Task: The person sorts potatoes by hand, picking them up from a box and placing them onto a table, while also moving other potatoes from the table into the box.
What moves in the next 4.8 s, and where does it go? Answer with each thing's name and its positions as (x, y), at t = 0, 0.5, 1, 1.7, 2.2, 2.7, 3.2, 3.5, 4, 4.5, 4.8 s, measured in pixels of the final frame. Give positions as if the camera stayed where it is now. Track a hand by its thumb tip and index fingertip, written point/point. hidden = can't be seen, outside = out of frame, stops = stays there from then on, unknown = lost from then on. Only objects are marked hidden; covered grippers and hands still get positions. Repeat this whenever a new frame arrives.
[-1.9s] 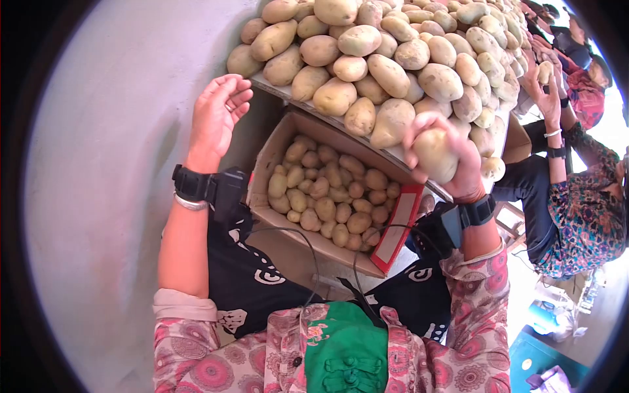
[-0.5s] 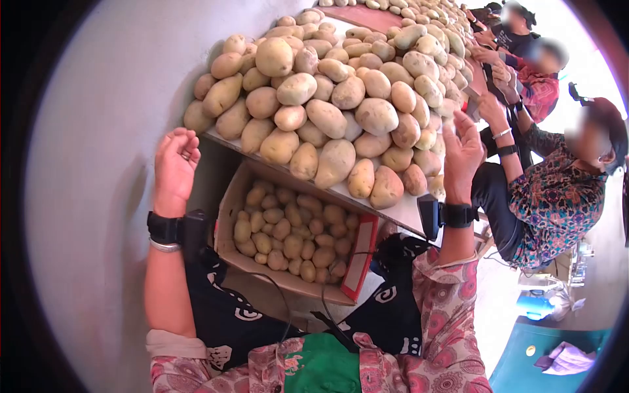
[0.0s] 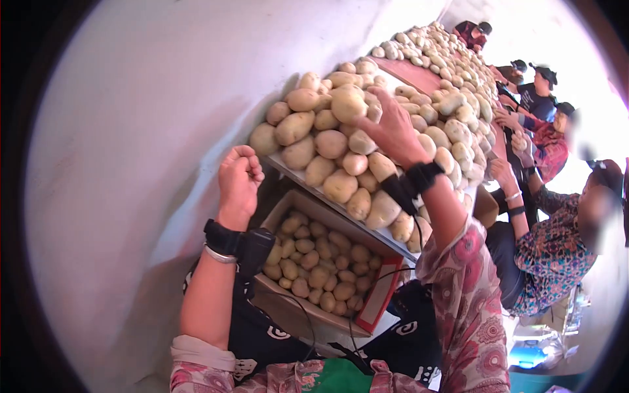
large yellow oval potato: (348, 103) (345, 95) (412, 240) (353, 263) (351, 268) (350, 271) stops
pale oval potato: (363, 141) (363, 141) (363, 141) (363, 141) (363, 141) (358, 139) (286, 113) (294, 192) (316, 296) stops
left hand: (250, 161)/(250, 150) (248, 157)/(248, 148) (250, 159)/(250, 150) (253, 159)/(254, 150) (355, 178)/(363, 145) (370, 162)/(380, 139) (297, 128)/(316, 130) (325, 207)/(334, 195) (329, 205)/(329, 196) (327, 192)/(328, 193) (325, 191)/(327, 188)
right hand: (357, 119)/(373, 90) (325, 112)/(351, 84) (406, 276)/(394, 209) (367, 267)/(360, 247) (358, 280)/(351, 268) (368, 290)/(364, 282) (404, 251)/(398, 244) (428, 219)/(420, 213) (432, 206)/(423, 199) (397, 188)/(405, 165) (384, 181)/(392, 154)

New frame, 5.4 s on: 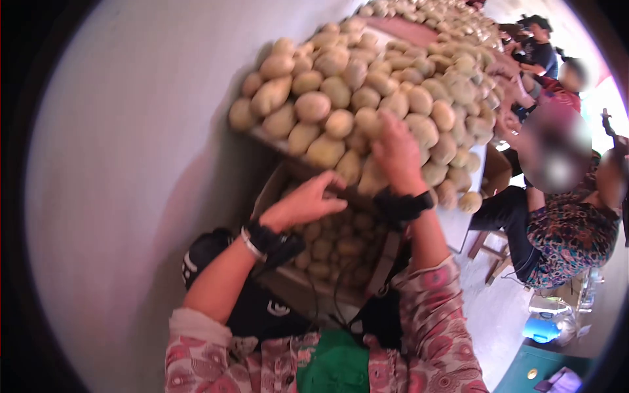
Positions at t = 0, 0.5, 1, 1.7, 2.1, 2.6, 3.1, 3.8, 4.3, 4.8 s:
long beige potato: (370, 123) (410, 162) (314, 240) (309, 238) stops
small round peach-colored potato: (339, 123) (339, 123) (339, 123) (339, 123) (339, 123) (340, 120) (350, 202) (343, 234) hidden hidden
left hand: (344, 205)/(342, 187) (295, 158)/(299, 155) (270, 142)/(273, 138) (271, 147)/(274, 142) (313, 169)/(315, 165) (320, 172)/(323, 167) (229, 120)/(227, 109) (293, 133)/(296, 126) (306, 138)/(309, 134) (294, 148)/(301, 146)
right hand: (381, 138)/(384, 115) (405, 160)/(389, 143) (316, 242)/(312, 218) (359, 167)/(356, 148) (340, 150)/(335, 114) (335, 133)/(344, 104) (343, 180)/(335, 187) (339, 248)/(344, 232) (377, 192)/(378, 181) (425, 148)/(434, 123)

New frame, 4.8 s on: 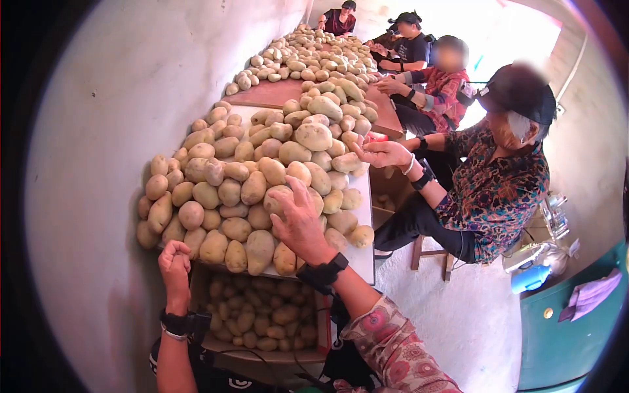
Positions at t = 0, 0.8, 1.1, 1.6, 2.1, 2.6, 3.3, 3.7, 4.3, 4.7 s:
large round speckled potato: (280, 200) (278, 208) (277, 211) (273, 218) (272, 218) (271, 219) (279, 224) (286, 234) (293, 235) (279, 255)
left hand: (183, 255)/(186, 252) (179, 264)/(180, 255) (181, 264)/(183, 255) (187, 266)/(187, 259) (213, 279)/(209, 253) (218, 282)/(216, 254) (223, 272)/(220, 247) (220, 270)/(228, 247) (222, 277)/(218, 246) (203, 271)/(199, 250)
right hand: (278, 217)/(275, 194) (271, 227)/(269, 203) (269, 222)/(267, 203) (270, 232)/(266, 217) (267, 235)/(270, 213) (265, 235)/(270, 211) (275, 234)/(280, 213) (282, 242)/(294, 218) (297, 259)/(292, 226) (272, 281)/(267, 249)

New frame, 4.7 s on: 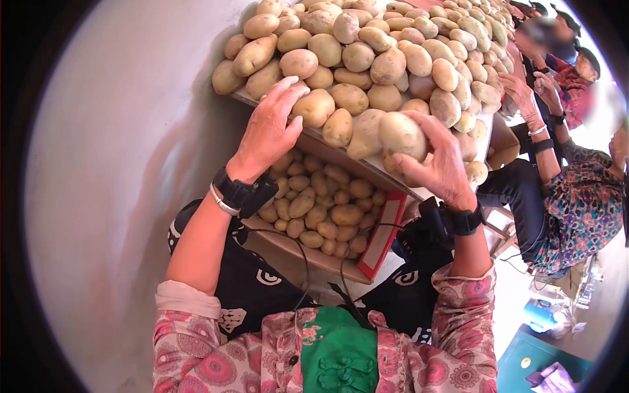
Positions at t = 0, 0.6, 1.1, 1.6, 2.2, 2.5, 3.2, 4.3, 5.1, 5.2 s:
smooth peach-colored oval potato: (444, 75) (444, 75) (444, 75) (448, 78) (453, 82) (453, 89) (331, 218) hidden hidden hidden
oval potato with dark patch: (445, 107) (445, 107) (445, 107) (445, 107) (445, 107) (445, 107) (445, 107) (445, 107) (446, 95) (453, 92)
left hand: (297, 117)/(306, 88) (293, 115)/(301, 92) (301, 116)/(309, 96) (293, 113)/(299, 93) (284, 113)/(290, 95) unknown
right hand: (398, 156)/(405, 116) (318, 201)/(312, 175) (450, 108)/(456, 90) (433, 97)/(433, 67) (441, 86)/(448, 71) (467, 82)/(456, 77) (337, 226)/(328, 212) (487, 126)/(494, 112) (437, 100)/(459, 104) (447, 100)/(465, 104)

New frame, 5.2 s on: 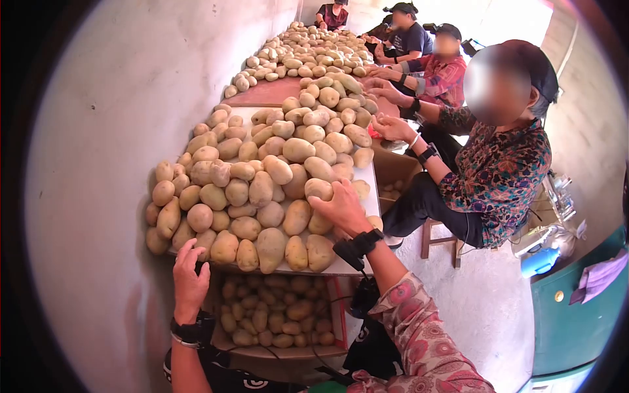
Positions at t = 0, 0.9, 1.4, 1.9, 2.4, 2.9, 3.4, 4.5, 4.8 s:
oval potato with dark patch: (318, 190) (313, 217) (291, 320) hidden hidden hidden hidden hidden hidden
yellowish oblong potato: (337, 205) (337, 205) (337, 205) (337, 205) (337, 205) (339, 205) (306, 266) (352, 212) (352, 212)
left hand: (205, 266)/(202, 251) (216, 265)/(214, 245) (211, 270)/(209, 256) (213, 273)/(210, 259) (211, 273)/(208, 258) (207, 272)/(204, 258) (207, 270)/(206, 257) (205, 273)/(204, 260) (199, 276)/(197, 263)
right hand: (314, 202)/(333, 191) (318, 234)/(310, 196) (302, 328)/(279, 314) (283, 310)/(262, 297) (332, 220)/(330, 194) (330, 214)/(331, 200) (300, 284)/(289, 264) (385, 214)/(385, 211) (372, 239)/(373, 222)

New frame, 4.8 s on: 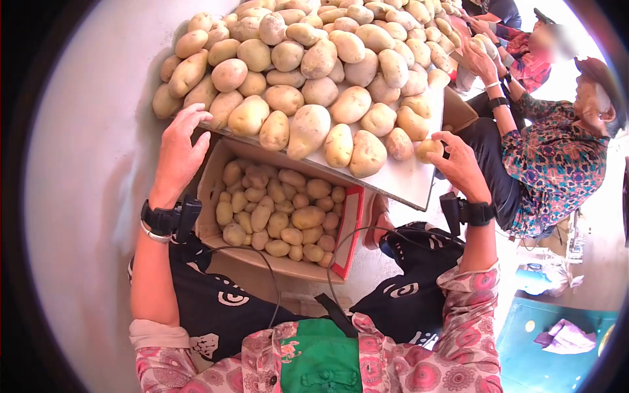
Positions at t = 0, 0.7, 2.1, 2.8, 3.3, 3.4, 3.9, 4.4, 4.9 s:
small round yellow potato: (429, 150) (417, 174) hidden hidden hidden hidden hidden hidden hidden
small pinkish potato: (399, 143) (399, 143) (399, 143) (400, 155) (391, 177) (388, 177) (320, 181) (234, 189) hidden
right hand: (433, 153)/(437, 137) (408, 184)/(417, 169) (421, 141)/(417, 128) (402, 142)/(414, 135) (387, 193)/(392, 172) (387, 190)/(391, 172) (334, 235)/(333, 215) (292, 208)/(284, 173) (352, 169)/(360, 122)

